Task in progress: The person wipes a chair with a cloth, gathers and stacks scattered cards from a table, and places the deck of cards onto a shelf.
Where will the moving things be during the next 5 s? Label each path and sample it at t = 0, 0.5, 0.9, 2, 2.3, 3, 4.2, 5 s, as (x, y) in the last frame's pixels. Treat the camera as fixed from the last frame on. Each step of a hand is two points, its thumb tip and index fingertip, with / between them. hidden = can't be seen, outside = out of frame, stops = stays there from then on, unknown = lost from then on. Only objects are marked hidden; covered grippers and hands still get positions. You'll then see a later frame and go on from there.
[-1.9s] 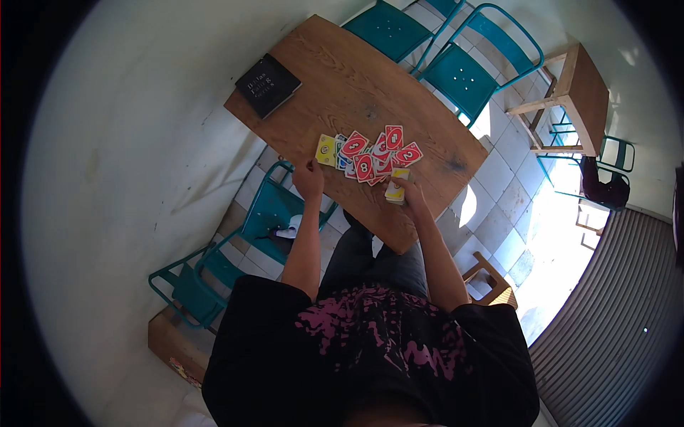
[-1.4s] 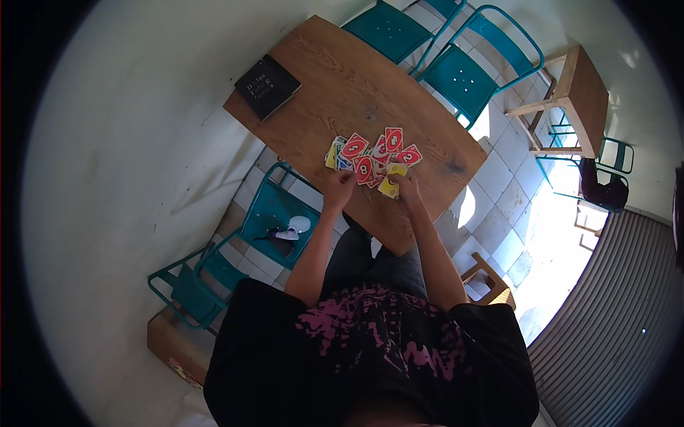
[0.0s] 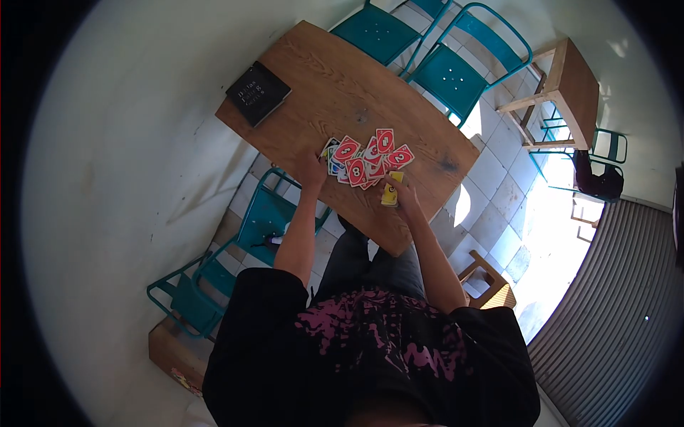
stack of UNO cards: (392, 189) (389, 187) (384, 190) (399, 197) (393, 194) (402, 197) (445, 175) (450, 177)
yellow 5 UNO card: (325, 156) (310, 151) (382, 190) hidden hidden hidden hidden hidden
red 8 UNO card: (356, 172) (356, 172) (356, 172) (358, 175) (392, 194) (402, 198) hidden hidden
red 3 UNO card: (346, 149) (346, 149) (346, 149) (346, 149) (346, 149) (332, 146) (443, 176) hidden
red 0 UNO card: (385, 141) (385, 141) (385, 141) (385, 141) (385, 141) (385, 141) (377, 136) (447, 177)
left hand: (320, 155)/(315, 149) (311, 158)/(307, 156) (375, 190)/(374, 191) (359, 183)/(357, 184) (376, 193)/(373, 196) (331, 149)/(323, 150) (390, 141)/(383, 140) (404, 159)/(397, 148)
right hand: (388, 174)/(386, 175) (389, 169)/(385, 175) (383, 174)/(382, 171) (398, 181)/(395, 182) (391, 184)/(390, 179) (403, 180)/(398, 185) (442, 164)/(438, 160) (448, 162)/(441, 163)

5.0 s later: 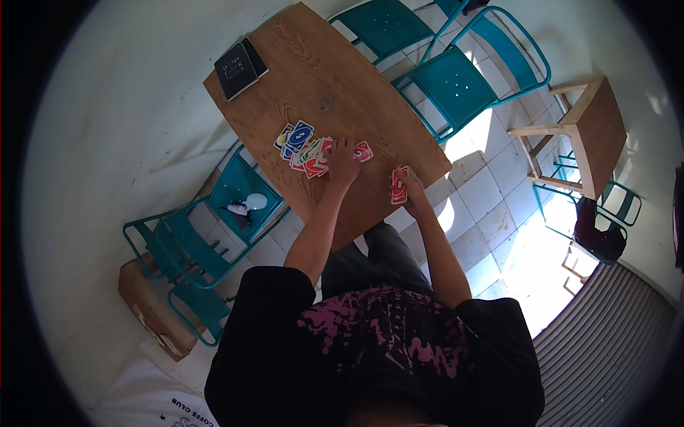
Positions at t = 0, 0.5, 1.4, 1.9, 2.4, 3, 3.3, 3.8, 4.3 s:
stack of UNO cards: (400, 186) (393, 183) (387, 188) (366, 193) (354, 204) (349, 211) (350, 210) (346, 206) (340, 203)
red 2 UNO card: (360, 153) (370, 155) (388, 188) hidden hidden hidden hidden hidden hidden
red 4 UNO card: hidden hidden hidden (320, 171) (326, 171) (321, 172) (324, 173) (306, 168) (322, 181)
left hand: (357, 156)/(352, 143) (365, 153)/(360, 152) (317, 158)/(313, 155) (304, 151)/(306, 153) (324, 176)/(326, 175) (299, 156)/(289, 148) (321, 179)/(313, 170) (310, 176)/(309, 173) (323, 193)/(325, 189)
right hand: (399, 169)/(395, 168) (393, 165)/(388, 165) (385, 177)/(384, 168) (363, 179)/(364, 173) (360, 188)/(356, 186) (366, 193)/(356, 193) (368, 194)/(358, 193) (360, 190)/(354, 188) (343, 186)/(348, 184)

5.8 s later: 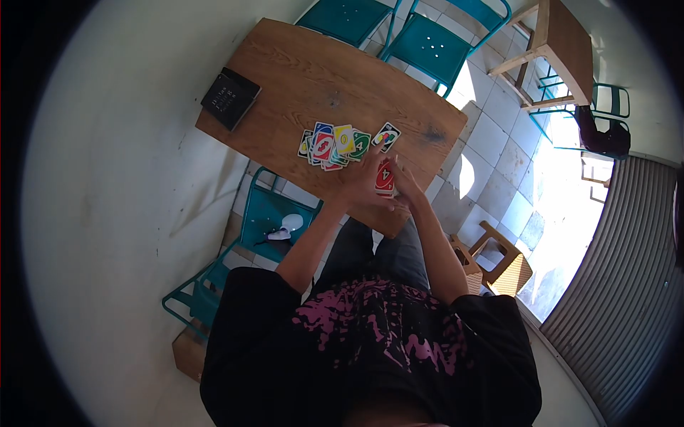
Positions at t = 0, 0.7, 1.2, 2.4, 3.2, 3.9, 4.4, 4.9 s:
stack of UNO cards: (386, 177) (384, 173) (382, 171) (398, 179) (388, 172) (379, 174) (372, 178) (371, 178)
red 4 UNO card: (385, 176) (372, 171) (359, 166) (331, 136) (372, 167) hidden hidden hidden
left hand: (395, 200)/(389, 155) (385, 188)/(376, 163) (372, 169)/(366, 162) (340, 141)/(330, 137) (383, 170)/(378, 162) (339, 151)/(330, 143) (345, 153)/(337, 148) (346, 154)/(334, 145)
right hand: (389, 156)/(380, 165) (384, 169)/(384, 160) (385, 164)/(387, 155) (393, 174)/(387, 164) (384, 159)/(383, 152) (372, 165)/(371, 161) (362, 170)/(363, 161) (362, 171)/(363, 165)

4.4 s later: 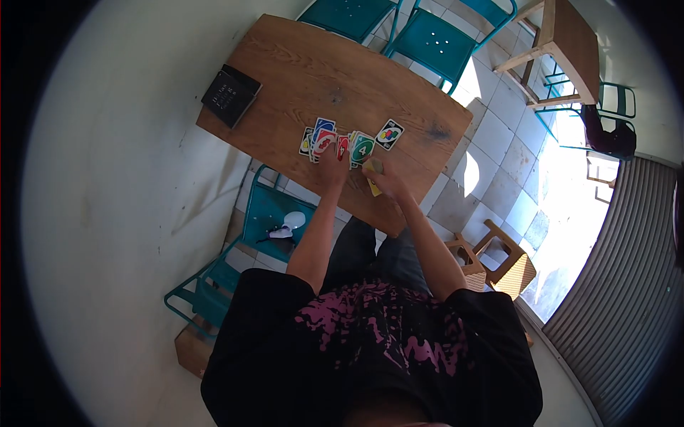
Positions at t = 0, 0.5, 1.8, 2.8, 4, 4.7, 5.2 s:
stack of UNO cards: (374, 176) (374, 176) (380, 168) (386, 170) (397, 170) (405, 171) (400, 174)
red 4 UNO card: hidden hidden (334, 153) (386, 170) hidden hidden hidden
green 4 UNO card: hidden hidden hidden (342, 150) (352, 146) (375, 160) (375, 160)
red 2 UNO card: hidden hidden hidden hidden hidden (345, 144) (329, 140)
left hand: (347, 151)/(339, 146) (348, 151)/(336, 143) (345, 155)/(340, 150) (387, 169)/(378, 157) (352, 155)/(344, 153) (354, 157)/(344, 150) (337, 149)/(330, 145)
right hand: (364, 169)/(366, 159) (365, 170)/(366, 163) (368, 160)/(371, 149) (381, 159)/(378, 155) (384, 160)/(396, 153) (395, 157)/(397, 159) (397, 156)/(395, 159)

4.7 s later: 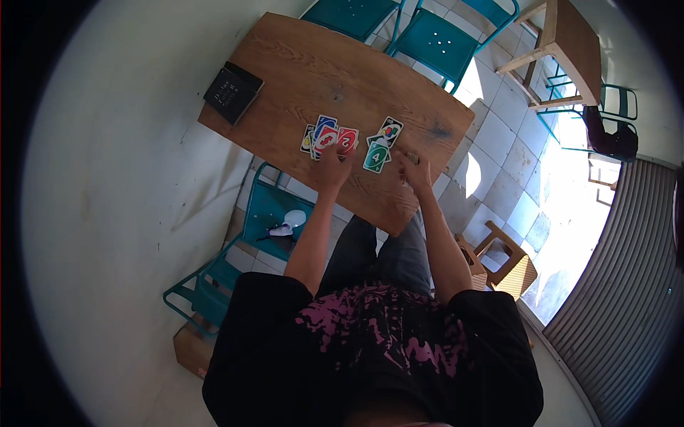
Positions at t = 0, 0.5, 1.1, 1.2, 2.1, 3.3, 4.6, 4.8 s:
stack of UNO cards: (406, 169) (401, 172) (399, 170) (398, 170) (395, 174) (395, 169) (388, 175) (389, 173)
red 2 UNO card: (346, 141) (330, 138) (320, 141) (323, 143) (395, 174) hidden hidden hidden
red 7 UNO card: hidden hidden (347, 132) (347, 132) (347, 136) (368, 148) (388, 176) (389, 175)
blue 9 UNO card: hidden hidden (336, 145) (336, 145) (336, 147) hidden (353, 154) (353, 154)
left hand: (355, 154)/(345, 148) (338, 146)/(331, 143) (324, 145)/(319, 144) (328, 145)/(323, 145) (346, 156)/(332, 146) (363, 142)/(360, 136) (317, 161)/(312, 162) (318, 165)/(312, 166)
right hand: (396, 155)/(398, 157) (398, 153)/(396, 156) (397, 152)/(394, 154) (398, 151)/(392, 150) (393, 159)/(390, 155) (393, 152)/(391, 149) (386, 160)/(383, 153) (388, 160)/(384, 152)

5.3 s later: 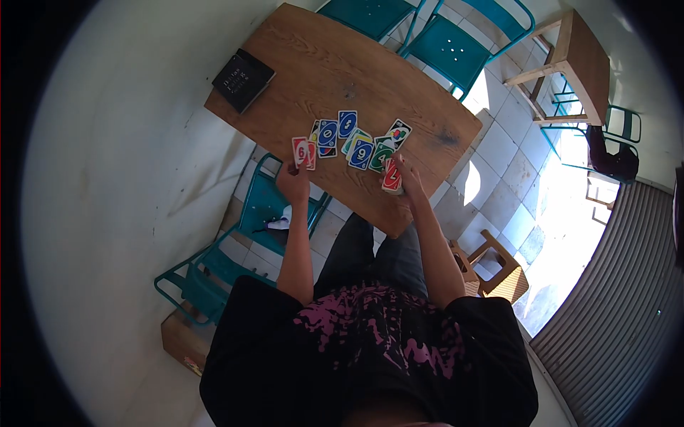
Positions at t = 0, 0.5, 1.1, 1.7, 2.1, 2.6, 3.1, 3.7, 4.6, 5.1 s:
red 6 UNO card: (301, 153) (387, 168) (378, 174) (359, 158) (362, 158) (325, 148) (335, 151) (321, 136) stops
left hand: (304, 161)/(298, 162) (384, 180)/(375, 174) (386, 193)/(383, 161) (371, 163)/(366, 158) (376, 163)/(371, 156) (338, 151)/(334, 145) (343, 155)/(334, 147) (321, 143)/(308, 134) (369, 172)/(364, 176) (323, 141)/(309, 136)
right hand: (398, 156)/(392, 156) (394, 149)/(382, 149) (386, 165)/(379, 164) (391, 163)/(389, 158) (388, 162)/(391, 156) (401, 164)/(402, 157) (403, 167)/(400, 159) (381, 167)/(379, 147) (379, 162)/(381, 156) (394, 161)/(397, 153)

